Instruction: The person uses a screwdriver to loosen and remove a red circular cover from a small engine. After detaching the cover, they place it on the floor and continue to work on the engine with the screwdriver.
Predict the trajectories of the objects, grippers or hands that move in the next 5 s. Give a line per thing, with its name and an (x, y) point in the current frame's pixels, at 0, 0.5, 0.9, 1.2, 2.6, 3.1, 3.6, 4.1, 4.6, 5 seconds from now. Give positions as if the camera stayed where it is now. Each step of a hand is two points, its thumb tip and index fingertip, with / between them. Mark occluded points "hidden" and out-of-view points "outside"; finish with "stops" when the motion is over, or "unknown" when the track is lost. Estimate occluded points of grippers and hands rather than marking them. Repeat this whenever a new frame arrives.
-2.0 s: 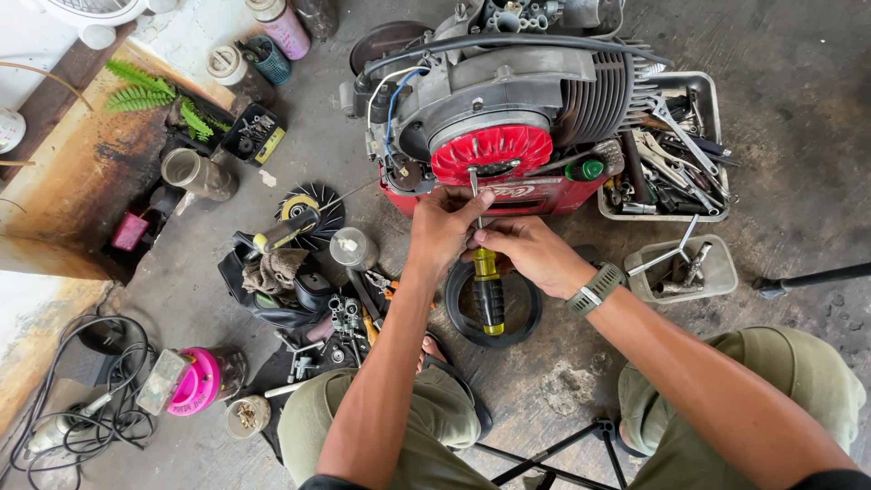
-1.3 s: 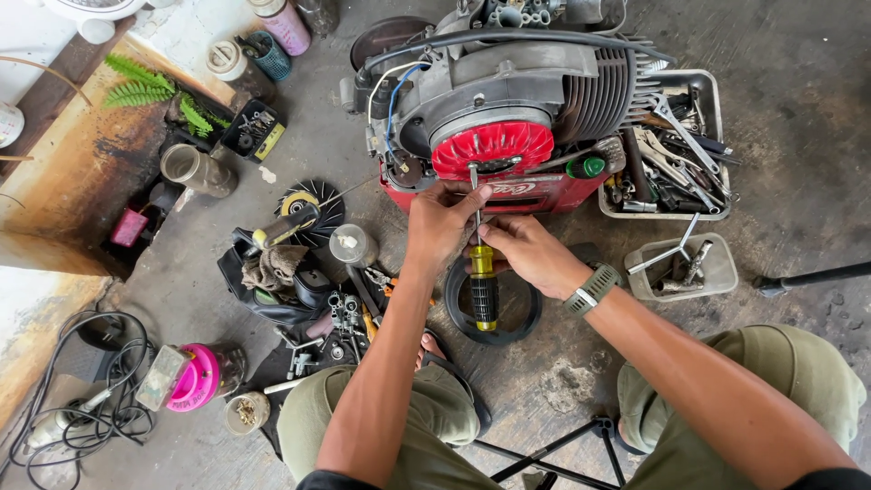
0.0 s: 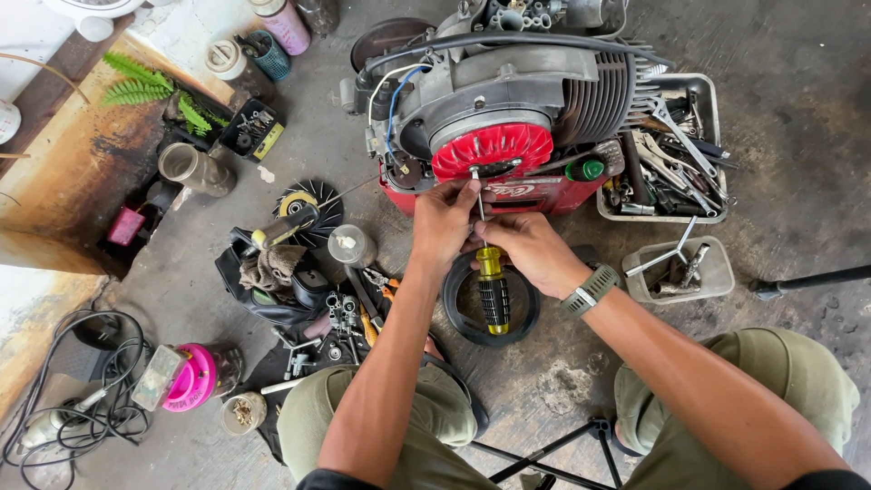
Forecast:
yellow and black flathead screwdriver: (490, 265) (492, 268) (494, 262) (497, 262) (526, 273) (645, 268) (712, 255) (700, 262) (689, 273) (598, 275)
left hand: (482, 182)/(486, 186) (490, 196)/(479, 201) (493, 195)/(483, 199) (490, 193)/(481, 196) (483, 182)/(486, 188) (544, 269)/(536, 261) (577, 272)/(570, 289) (564, 283)/(568, 289) (563, 291)/(555, 294) (500, 209)/(468, 182)
right hand: (461, 222)/(459, 233) (475, 227)/(471, 232) (476, 226)/(468, 228) (476, 229)/(466, 230) (507, 240)/(499, 255) (625, 243)/(628, 263) (696, 233)/(695, 254) (689, 235)/(692, 255) (675, 245)/(676, 264) (576, 253)/(579, 264)

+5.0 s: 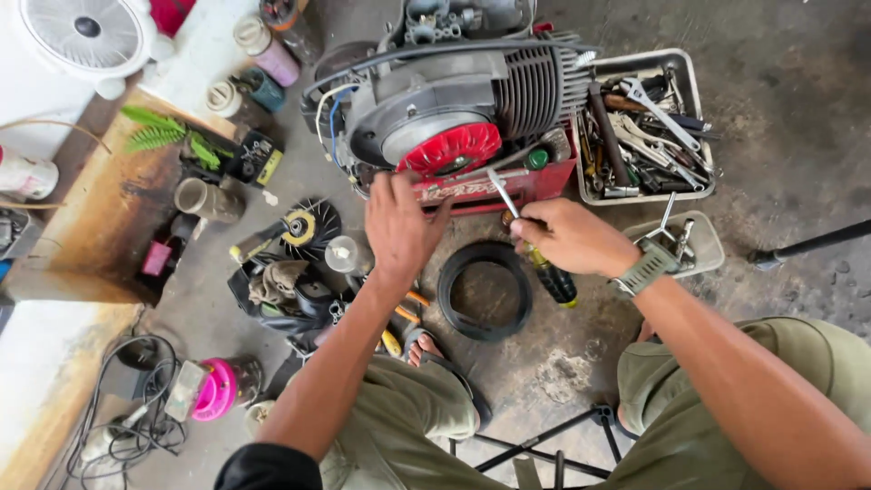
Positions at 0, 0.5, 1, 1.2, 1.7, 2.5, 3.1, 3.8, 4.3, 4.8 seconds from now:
yellow and black flathead screwdriver: (536, 255) (492, 250) (487, 248) (486, 246) (480, 246) (476, 246) (478, 244) (474, 248) (480, 247) (482, 245)
left hand: (452, 203)/(416, 182) (451, 186)/(389, 161) (438, 187)/(396, 170) (436, 188)/(396, 168) (428, 186)/(389, 164) (423, 184)/(389, 153) stops
right hand: (511, 236)/(519, 246) (472, 226)/(474, 236) (468, 217)/(468, 231) (467, 213)/(465, 227) (468, 217)/(459, 227) (461, 215)/(456, 231) (460, 211)/(459, 228) (459, 213)/(458, 231) (453, 213)/(462, 227) (452, 210)/(467, 228)

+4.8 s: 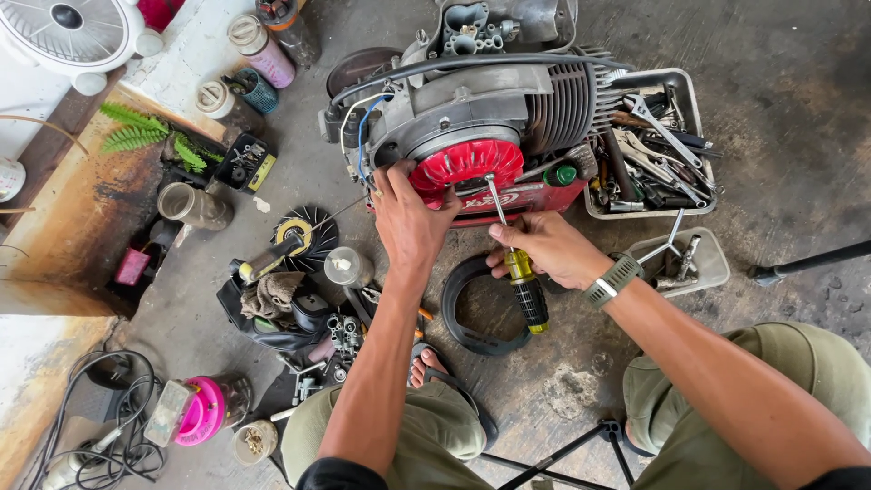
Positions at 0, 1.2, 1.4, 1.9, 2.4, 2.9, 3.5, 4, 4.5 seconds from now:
yellow and black flathead screwdriver: (517, 264) (522, 275) (545, 289) (599, 332) (565, 274) (566, 275) (608, 276) (602, 276) (599, 275)
red circular finned cover: (465, 167) (474, 184) (478, 204) (508, 262) (518, 288) (514, 286) (492, 305) stops
left hand: (447, 198)/(412, 169) (454, 213)/(419, 177) (458, 231)/(424, 197) (485, 271)/(459, 235) (499, 292)/(474, 264) (499, 294)/(474, 273) (488, 307)/(463, 302) (485, 313)/(472, 312) (474, 316)/(460, 303)
right hand: (486, 227)/(501, 246) (502, 239)/(500, 252) (515, 251)/(513, 266) (556, 295)/(549, 286) (540, 280)/(559, 269) (542, 276)/(558, 267) (579, 255)/(577, 252) (574, 257)/(571, 255) (571, 259)/(569, 256)

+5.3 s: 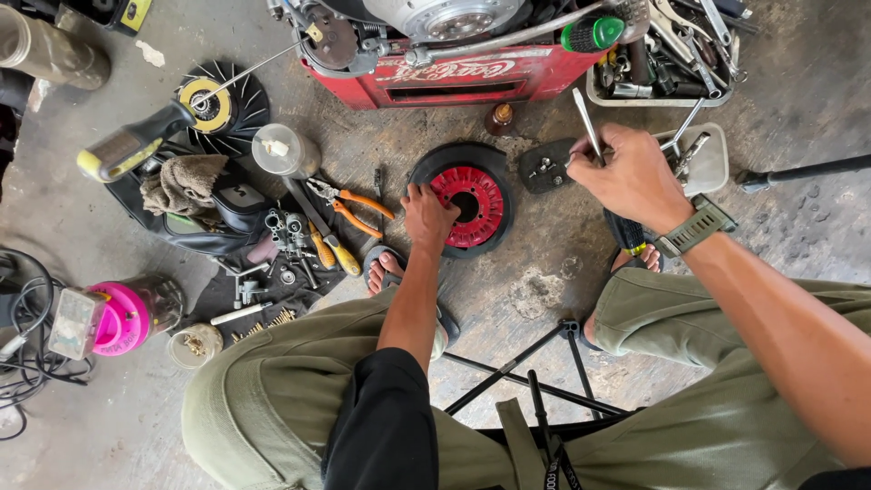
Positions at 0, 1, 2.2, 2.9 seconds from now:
yellow and black flathead screwdriver: (611, 188) (603, 191) (550, 205) (537, 240)
left hand: (450, 212)/(427, 193) (459, 171)/(434, 164) (493, 190)/(479, 184) (464, 194)/(447, 189)
right hand: (577, 166)/(576, 161) (574, 173)/(573, 174) (535, 181)/(546, 199) (521, 218)/(533, 227)

